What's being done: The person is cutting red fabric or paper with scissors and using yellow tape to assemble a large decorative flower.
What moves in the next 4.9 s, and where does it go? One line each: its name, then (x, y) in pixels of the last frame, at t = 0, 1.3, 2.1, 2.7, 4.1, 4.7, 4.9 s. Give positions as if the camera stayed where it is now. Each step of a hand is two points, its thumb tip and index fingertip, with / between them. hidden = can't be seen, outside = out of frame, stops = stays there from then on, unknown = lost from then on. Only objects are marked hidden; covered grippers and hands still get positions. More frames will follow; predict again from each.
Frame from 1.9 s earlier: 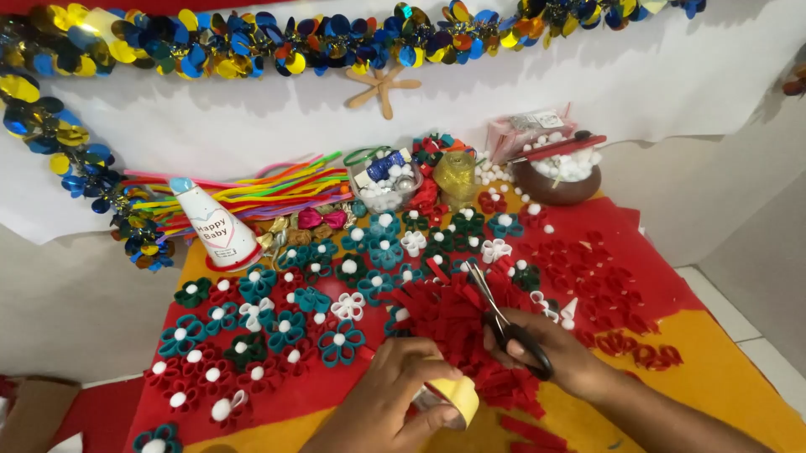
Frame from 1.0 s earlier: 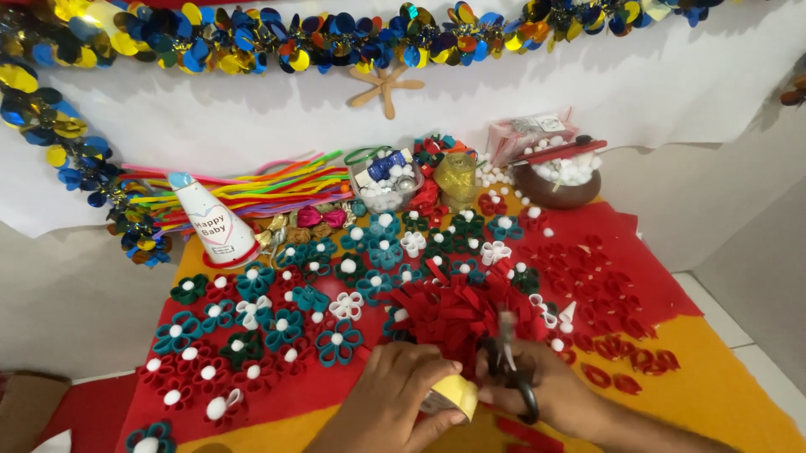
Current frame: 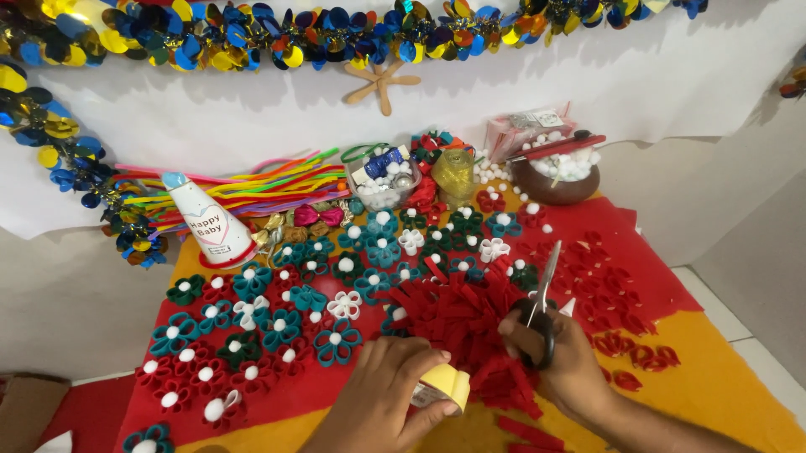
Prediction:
black-handled scissors: (539, 317) (500, 356) (516, 364) (528, 332) (483, 337) (472, 335) (464, 345)
roll of yellow tape: (441, 388) (426, 373) (446, 391) (425, 372) (417, 446) (412, 451) (412, 451)
left hand: (453, 407)/(442, 354) (440, 395)/(422, 344) (456, 412)/(442, 357) (440, 393)/(422, 343) outside (431, 417)/(430, 416) (403, 355)/(401, 342)
right hand: (508, 325)/(507, 332) (488, 381)/(486, 381) (494, 391)/(491, 389) (500, 353)/(496, 349) (478, 362)/(482, 316) (487, 363)/(492, 306) (480, 366)/(482, 316)

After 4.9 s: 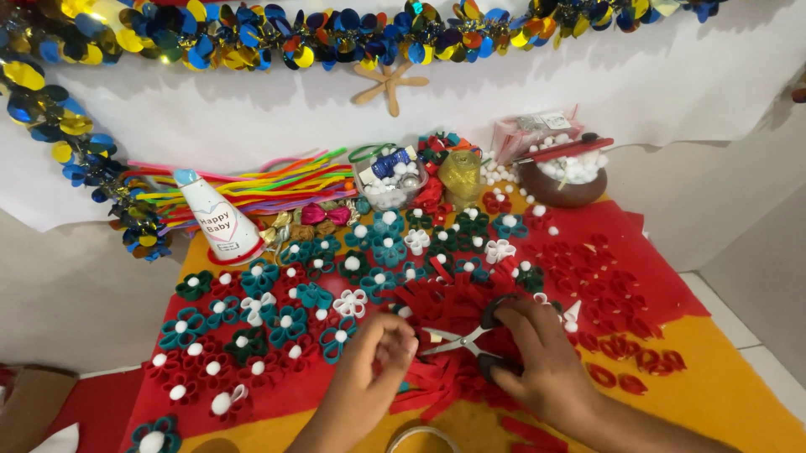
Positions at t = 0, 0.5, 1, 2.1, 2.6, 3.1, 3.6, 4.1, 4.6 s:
black-handled scissors: (475, 342) (468, 356) (464, 378) (449, 413) (444, 436) stops
left hand: (413, 352)/(411, 339) (418, 361)/(430, 348) (372, 327)/(376, 310) (392, 339)/(384, 304) (413, 358)/(410, 319) (420, 372)/(420, 326) (425, 376)/(418, 327) (430, 391)/(431, 334) (433, 386)/(427, 333)
right hand: (489, 366)/(491, 315) (492, 378)/(485, 324) (492, 407)/(479, 365) (468, 418)/(474, 424) (460, 346)/(450, 334) (447, 401)/(434, 387) (443, 403)/(430, 391) (458, 398)/(450, 382) (462, 388)/(461, 374)

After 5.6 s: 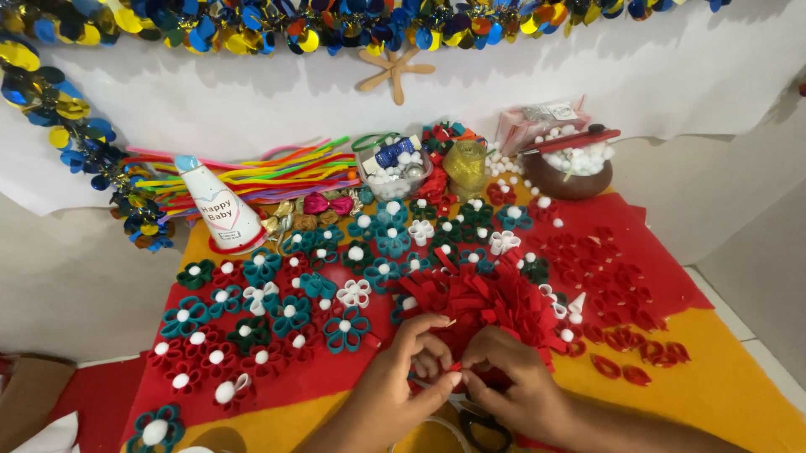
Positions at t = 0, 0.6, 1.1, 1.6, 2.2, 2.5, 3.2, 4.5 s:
small red felt strip: (457, 371) (459, 375) (465, 391) (462, 383) (458, 377) (456, 371) (452, 370) (453, 363)
left hand: (455, 382)/(446, 321) (453, 382)/(449, 324) (463, 393)/(463, 343) (457, 385)/(459, 327) (466, 402)/(453, 346) (460, 386)/(457, 367) (453, 382)/(454, 367) (452, 374)/(451, 362)
right hand: (469, 381)/(466, 367) (473, 379)/(465, 360) (482, 360)/(480, 331) (486, 370)/(487, 329) (477, 381)/(485, 339) (473, 381)/(485, 336) (473, 381)/(484, 350) (480, 380)/(476, 368)

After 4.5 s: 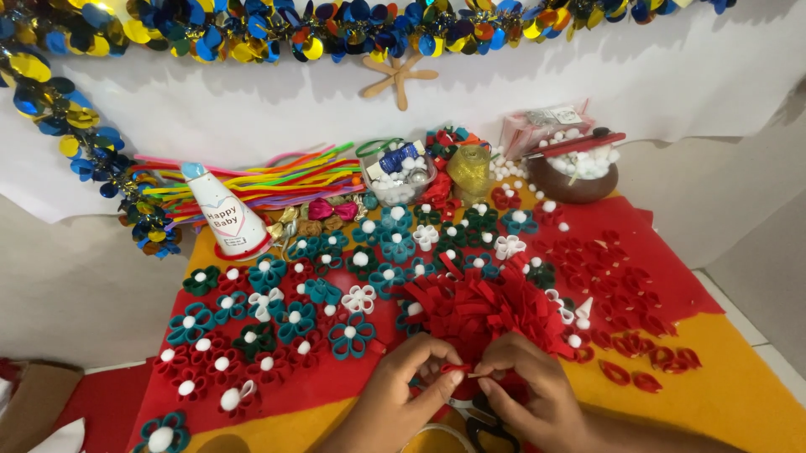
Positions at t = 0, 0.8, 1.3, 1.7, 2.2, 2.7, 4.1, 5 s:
small red felt strip: (457, 370) (459, 376) (460, 377) (462, 374) (463, 374) (460, 372) (464, 370) (477, 347)
left hand: (456, 380)/(455, 369) (462, 387)/(459, 376) (463, 387)/(461, 376) (463, 384)/(463, 374) (462, 384)/(463, 376) (462, 382)/(459, 372) (463, 383)/(461, 370) (453, 371)/(464, 345)
right hand: (484, 386)/(480, 374) (479, 384)/(482, 371) (480, 381)/(488, 358) (482, 380)/(484, 368) (482, 380)/(477, 366) (474, 389)/(479, 374) (478, 380)/(479, 369) (495, 363)/(491, 348)

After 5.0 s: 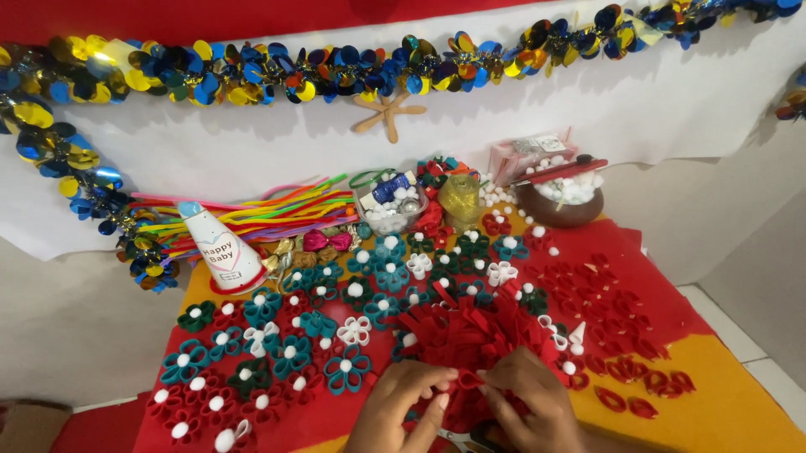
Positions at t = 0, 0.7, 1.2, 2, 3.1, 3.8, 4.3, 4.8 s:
black-handled scissors: (471, 442) (471, 442) (471, 442) (471, 442) (471, 442) (454, 437) (474, 401) (507, 364)
roll of yellow tape: outside outside outside outside outside outside (431, 438) (433, 408)
small red felt strip: (467, 379) (455, 397) (457, 399) (585, 266) (636, 267) hidden hidden hidden
left hand: (444, 404)/(453, 378) (444, 409)/(447, 363) (443, 403)/(447, 364) (430, 391)/(437, 369) (438, 393)/(443, 373) (405, 382)/(408, 362) outside/(433, 421) (449, 438)/(437, 350)
right hand: (486, 394)/(481, 379) (472, 410)/(468, 399) (472, 413)/(470, 403) (597, 268)/(591, 266) (664, 277)/(634, 274) outside/(481, 435) (501, 420)/(487, 419) (532, 383)/(493, 385)

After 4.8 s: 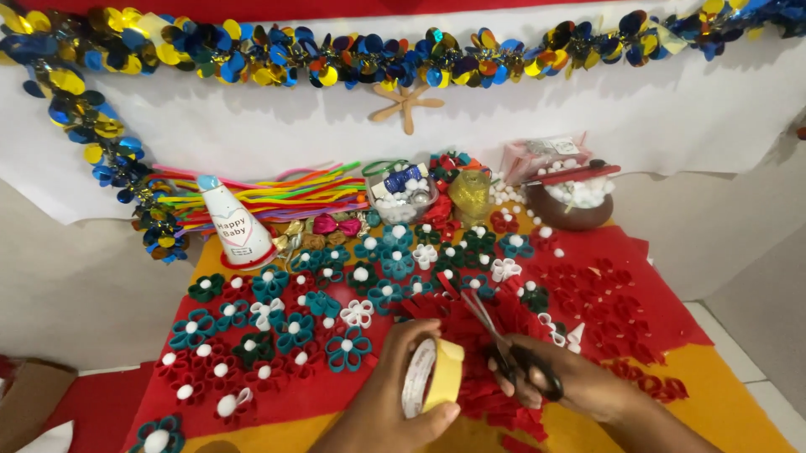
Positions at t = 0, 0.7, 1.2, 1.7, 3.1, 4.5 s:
black-handled scissors: (506, 350) (509, 383) (507, 386) (509, 385) (513, 408) (547, 426)
roll of yellow tape: (432, 379) (415, 377) (423, 388) (424, 393) (427, 394) (442, 442)
left hand: (445, 410)/(440, 326) (425, 412)/(433, 332) (440, 429)/(447, 338) (447, 432)/(449, 342) (442, 431)/(450, 341) outside/(475, 409)
right hand: (530, 365)/(491, 367) (507, 402)/(506, 393) (513, 407)/(512, 398) (514, 401)/(513, 398) (546, 439)/(514, 419) (575, 441)/(572, 433)

